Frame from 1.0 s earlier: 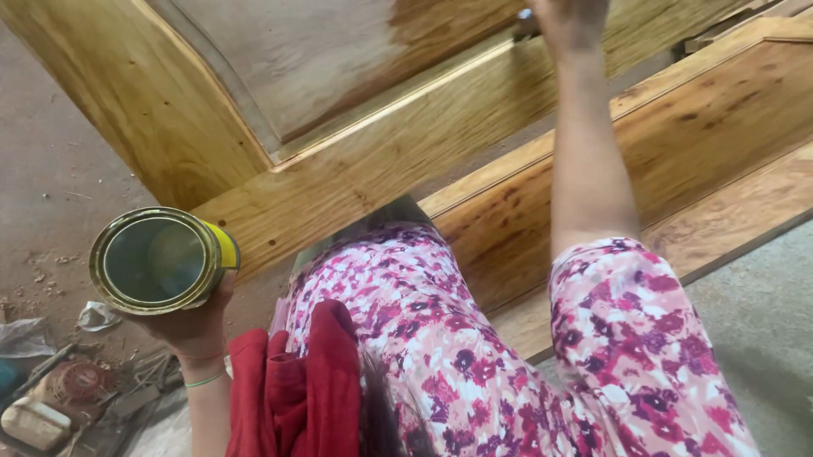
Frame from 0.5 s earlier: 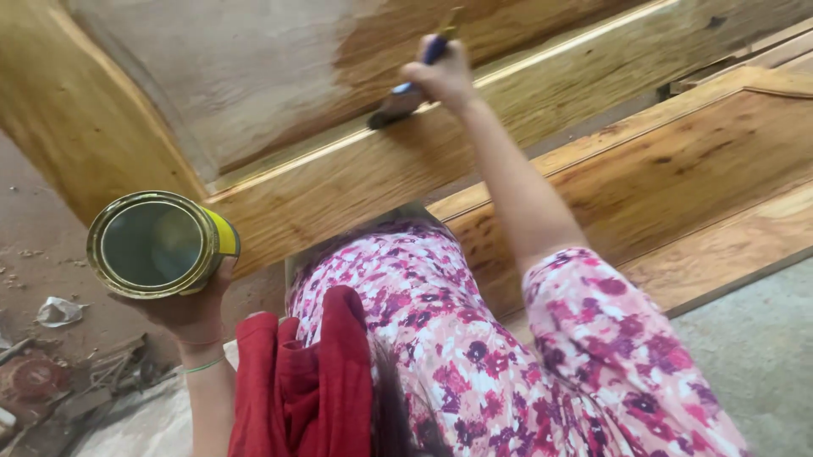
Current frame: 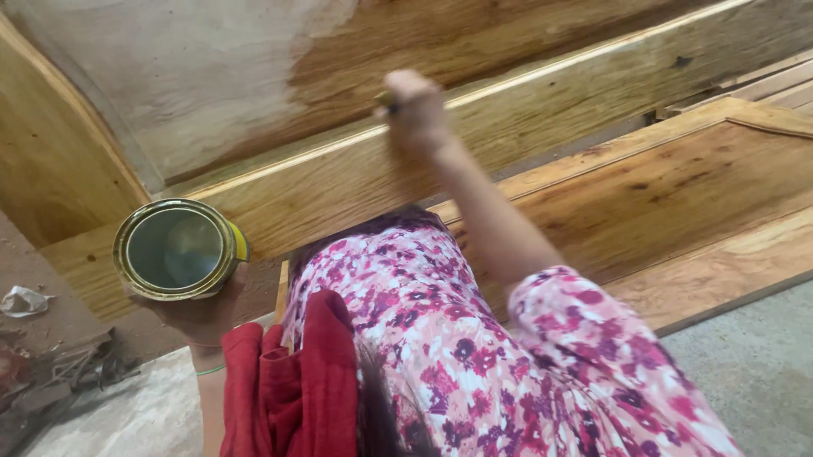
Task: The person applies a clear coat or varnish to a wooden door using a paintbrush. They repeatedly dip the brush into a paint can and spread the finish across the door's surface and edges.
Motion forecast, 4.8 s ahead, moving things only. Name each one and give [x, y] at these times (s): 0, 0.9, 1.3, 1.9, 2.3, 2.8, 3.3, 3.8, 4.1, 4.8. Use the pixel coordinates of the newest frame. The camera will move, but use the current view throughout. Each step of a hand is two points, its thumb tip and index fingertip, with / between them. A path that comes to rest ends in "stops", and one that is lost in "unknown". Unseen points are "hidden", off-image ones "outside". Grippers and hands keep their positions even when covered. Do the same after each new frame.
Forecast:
open metal varnish can: [178, 250] [240, 207] [310, 181] [306, 195] [280, 218] [171, 285] outside outside outside outside
blue and yellow paintbrush: [391, 105] [526, 57] [450, 106] [316, 192] [293, 225] [155, 303] outside outside outside hidden
left hand: [245, 264]/[136, 260] [292, 221]/[195, 204] [342, 215]/[264, 159] [341, 220]/[261, 174] [318, 241]/[231, 205] [228, 295]/[111, 275] outside outside outside outside
right hand: [385, 98]/[389, 102] [529, 51]/[529, 51] [441, 96]/[446, 100] [312, 202]/[311, 187] [292, 235]/[292, 220] [148, 314]/[148, 296] outside outside outside unknown

